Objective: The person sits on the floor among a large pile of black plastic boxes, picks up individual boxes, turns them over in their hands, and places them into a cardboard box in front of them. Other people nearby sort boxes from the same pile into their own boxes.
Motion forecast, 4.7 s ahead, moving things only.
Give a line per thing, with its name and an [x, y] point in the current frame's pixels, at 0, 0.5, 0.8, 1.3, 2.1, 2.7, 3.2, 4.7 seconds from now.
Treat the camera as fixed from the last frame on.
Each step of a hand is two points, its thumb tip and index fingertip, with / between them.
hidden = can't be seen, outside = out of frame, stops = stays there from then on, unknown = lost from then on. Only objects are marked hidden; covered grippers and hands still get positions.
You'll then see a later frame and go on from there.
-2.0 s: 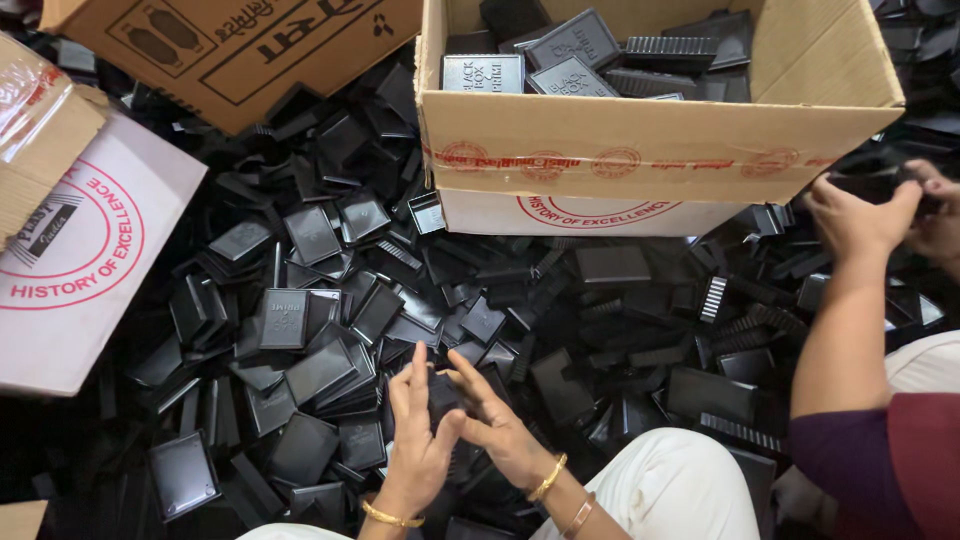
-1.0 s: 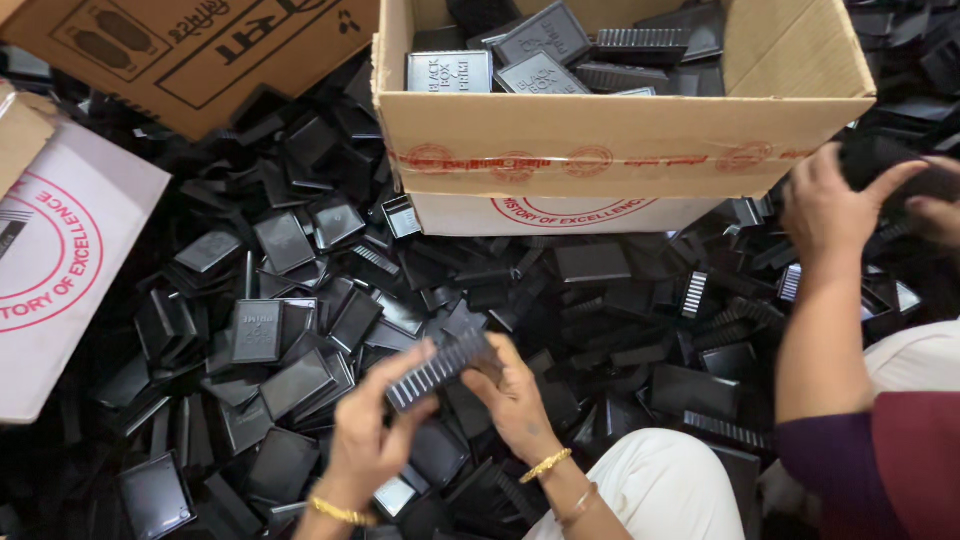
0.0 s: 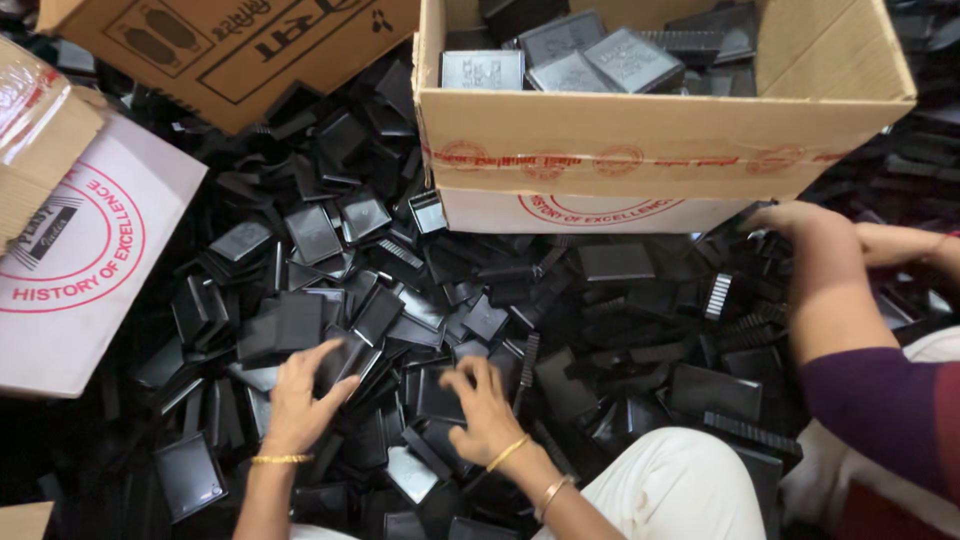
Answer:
black plastic box: [439, 393] [419, 409] [418, 404] [410, 384] [509, 80] stops
black plastic box: hidden hidden hidden hidden [426, 382] [404, 438] [404, 417] [566, 47]
left hand: [368, 371]/[345, 325] [423, 449]/[419, 395] [430, 454]/[424, 391] [382, 404]/[374, 370] [378, 402]/[348, 353] [415, 484]/[414, 422] [398, 442]/[386, 406] [378, 402]/[382, 361]
right hand: [449, 427]/[437, 374] [444, 440]/[429, 354] [436, 437]/[432, 343] [422, 386]/[425, 350] [426, 403]/[435, 360] [448, 466]/[449, 371] [445, 429]/[440, 370] [400, 459]/[401, 356]

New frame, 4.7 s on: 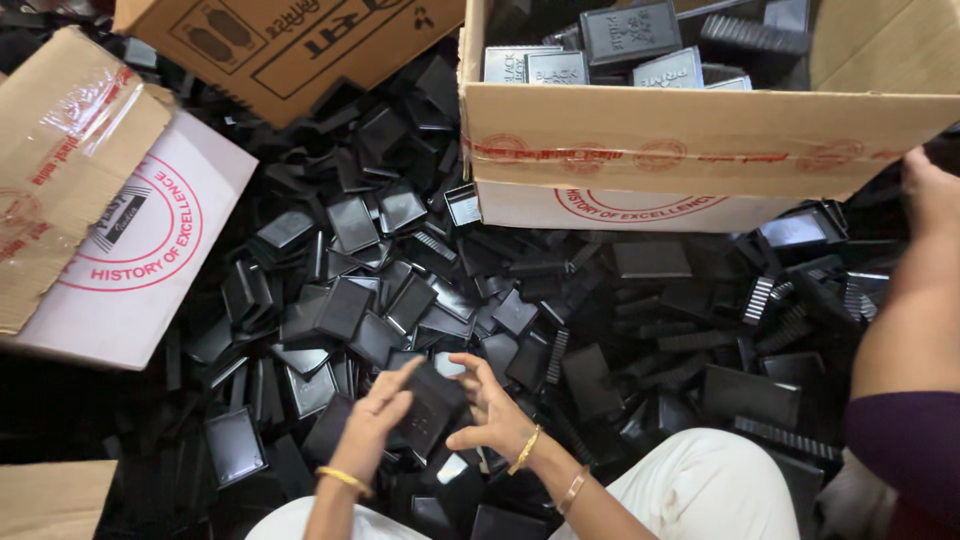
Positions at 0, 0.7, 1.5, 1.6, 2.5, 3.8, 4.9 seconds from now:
black plastic box: [427, 405] [441, 391] [446, 305] [426, 170] [684, 49] stops
black plastic box: hidden hidden hidden hidden [534, 376] [474, 394] hidden
left hand: [415, 390]/[419, 350] [443, 428]/[441, 378] [416, 328]/[412, 297] [412, 223]/[386, 181] [328, 311]/[301, 283] [477, 444]/[458, 376] [394, 337]/[376, 297]
right hand: [438, 446]/[439, 346] [457, 411]/[474, 318] [449, 368]/[463, 323] [427, 414]/[439, 358] [541, 386]/[541, 342] [500, 377]/[496, 340] [530, 402]/[548, 374]

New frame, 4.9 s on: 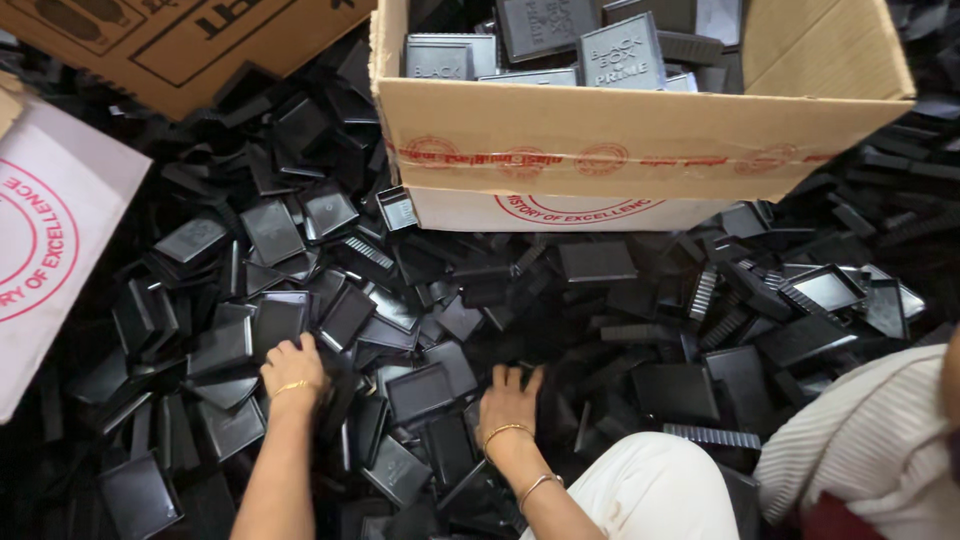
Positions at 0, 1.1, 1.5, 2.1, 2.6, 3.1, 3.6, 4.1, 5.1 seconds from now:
black plastic box: hidden [403, 416] [400, 421] [412, 415] [404, 375] hidden hidden hidden hidden
black plastic box: hidden hidden hidden hidden hidden hidden [385, 366] [326, 380] [333, 398]
left hand: [328, 356]/[306, 314] [406, 456]/[374, 433] [398, 472]/[397, 423] [404, 458]/[377, 415] [376, 395]/[363, 360] [401, 260]/[404, 247] [410, 381]/[381, 341] [337, 418]/[321, 374] [346, 421]/[323, 381]
right hand: [478, 415]/[497, 383] [418, 449]/[418, 380] [421, 447]/[411, 367] [435, 394]/[418, 367] [435, 385]/[447, 342] [429, 456]/[420, 429] [420, 454]/[409, 411] [421, 363]/[427, 326] [430, 437]/[420, 412]

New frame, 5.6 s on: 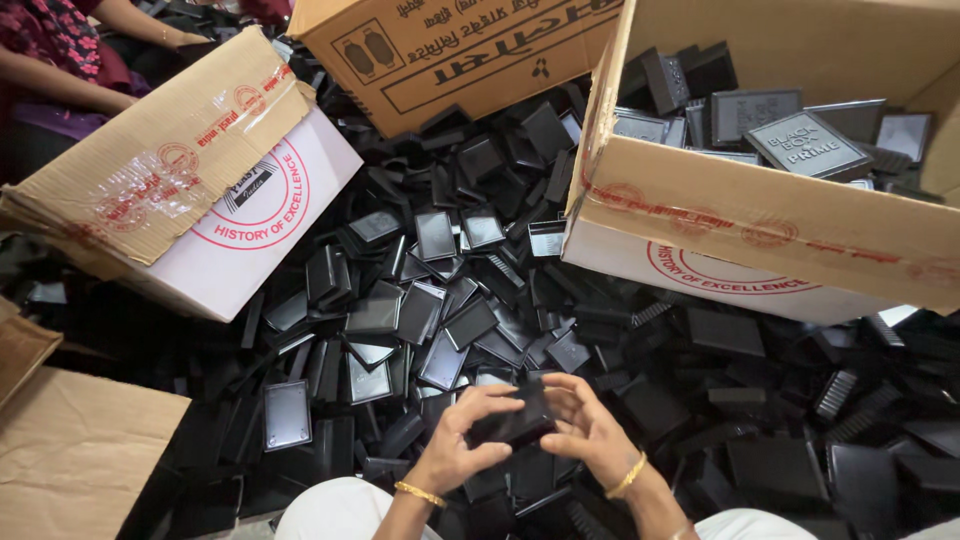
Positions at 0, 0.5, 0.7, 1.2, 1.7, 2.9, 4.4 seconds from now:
black plastic box: [510, 417] [532, 435] [535, 432] [535, 420] hidden [726, 107] [726, 107]
black plastic box: hidden hidden hidden hidden hidden [580, 387] [663, 133]
left hand: [505, 454]/[516, 405] [520, 482]/[535, 425] [523, 480]/[536, 424] [510, 438]/[502, 406] [590, 244]/[596, 216] [563, 401]/[558, 378] [503, 422]/[490, 362]
right hand: [543, 446]/[544, 379] [559, 469]/[579, 396] [555, 472]/[571, 401] [541, 444]/[545, 410] [591, 435]/[619, 405] [678, 417]/[757, 382] [605, 420]/[626, 364]

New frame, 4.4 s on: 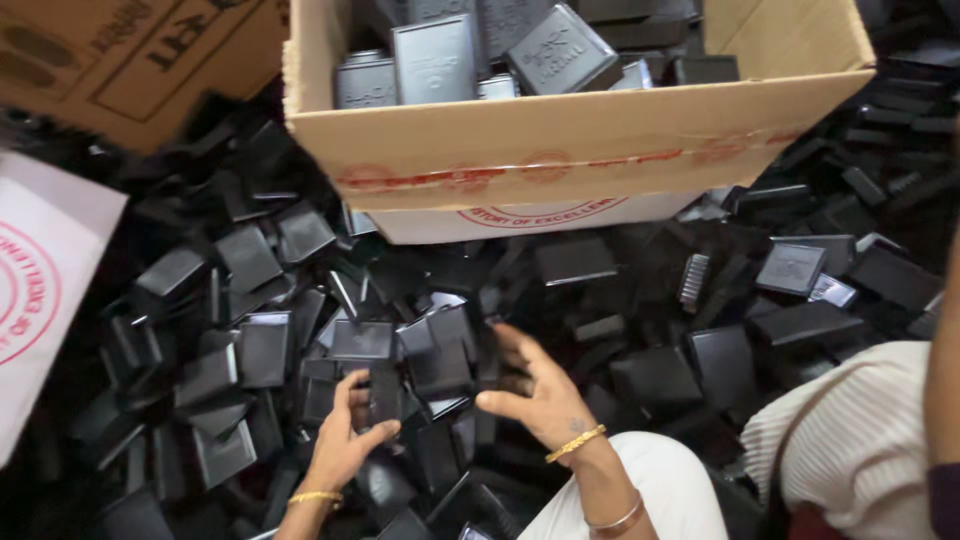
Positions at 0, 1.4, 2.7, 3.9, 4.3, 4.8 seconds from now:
black plastic box: [487, 357] [467, 55] stops
black plastic box: hidden hidden [445, 400] [469, 410] [321, 16] [376, 21]
left hand: [403, 428]/[373, 370] [417, 289]/[429, 261] [469, 443]/[438, 384] [456, 447]/[436, 409] [330, 180]/[272, 121] [458, 378]/[478, 328]
right hand: [480, 403]/[494, 329] [475, 437]/[484, 400] [491, 364]/[443, 349] [532, 334]/[495, 374] [590, 249]/[651, 224] [524, 327]/[533, 310]

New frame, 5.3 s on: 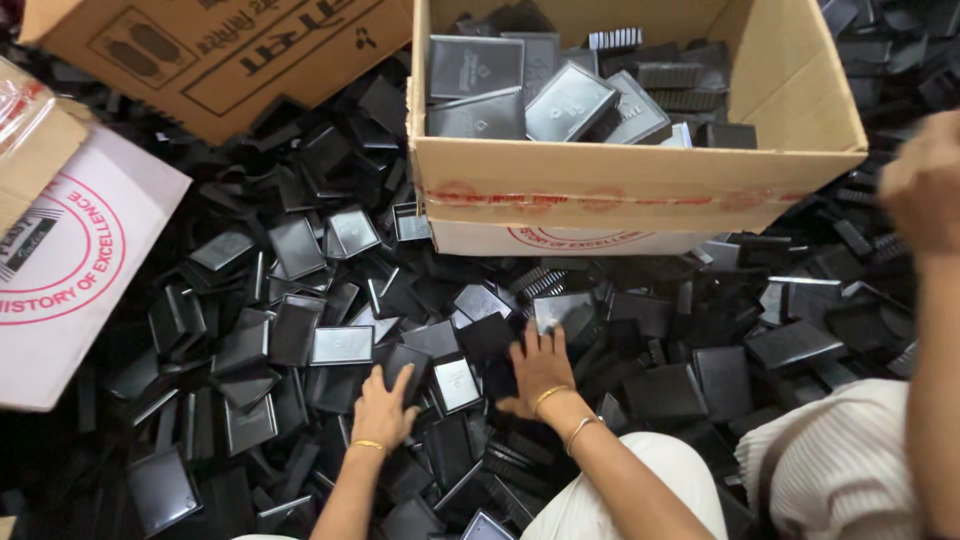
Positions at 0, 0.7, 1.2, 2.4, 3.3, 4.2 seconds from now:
black plastic box: [487, 348] [454, 372] [455, 393] [473, 121] stops
black plastic box: hidden hidden hidden [511, 369] [441, 392] [443, 391]
left hand: [422, 409]/[415, 350] [461, 411]/[441, 342] [457, 440]/[443, 378] [480, 364]/[507, 320] [437, 422]/[425, 395] [444, 433]/[438, 385]
right hand: [502, 397]/[512, 332] [479, 414]/[481, 343] [464, 416]/[464, 345] [532, 398]/[538, 368] [451, 438]/[442, 360] [459, 421]/[450, 338]

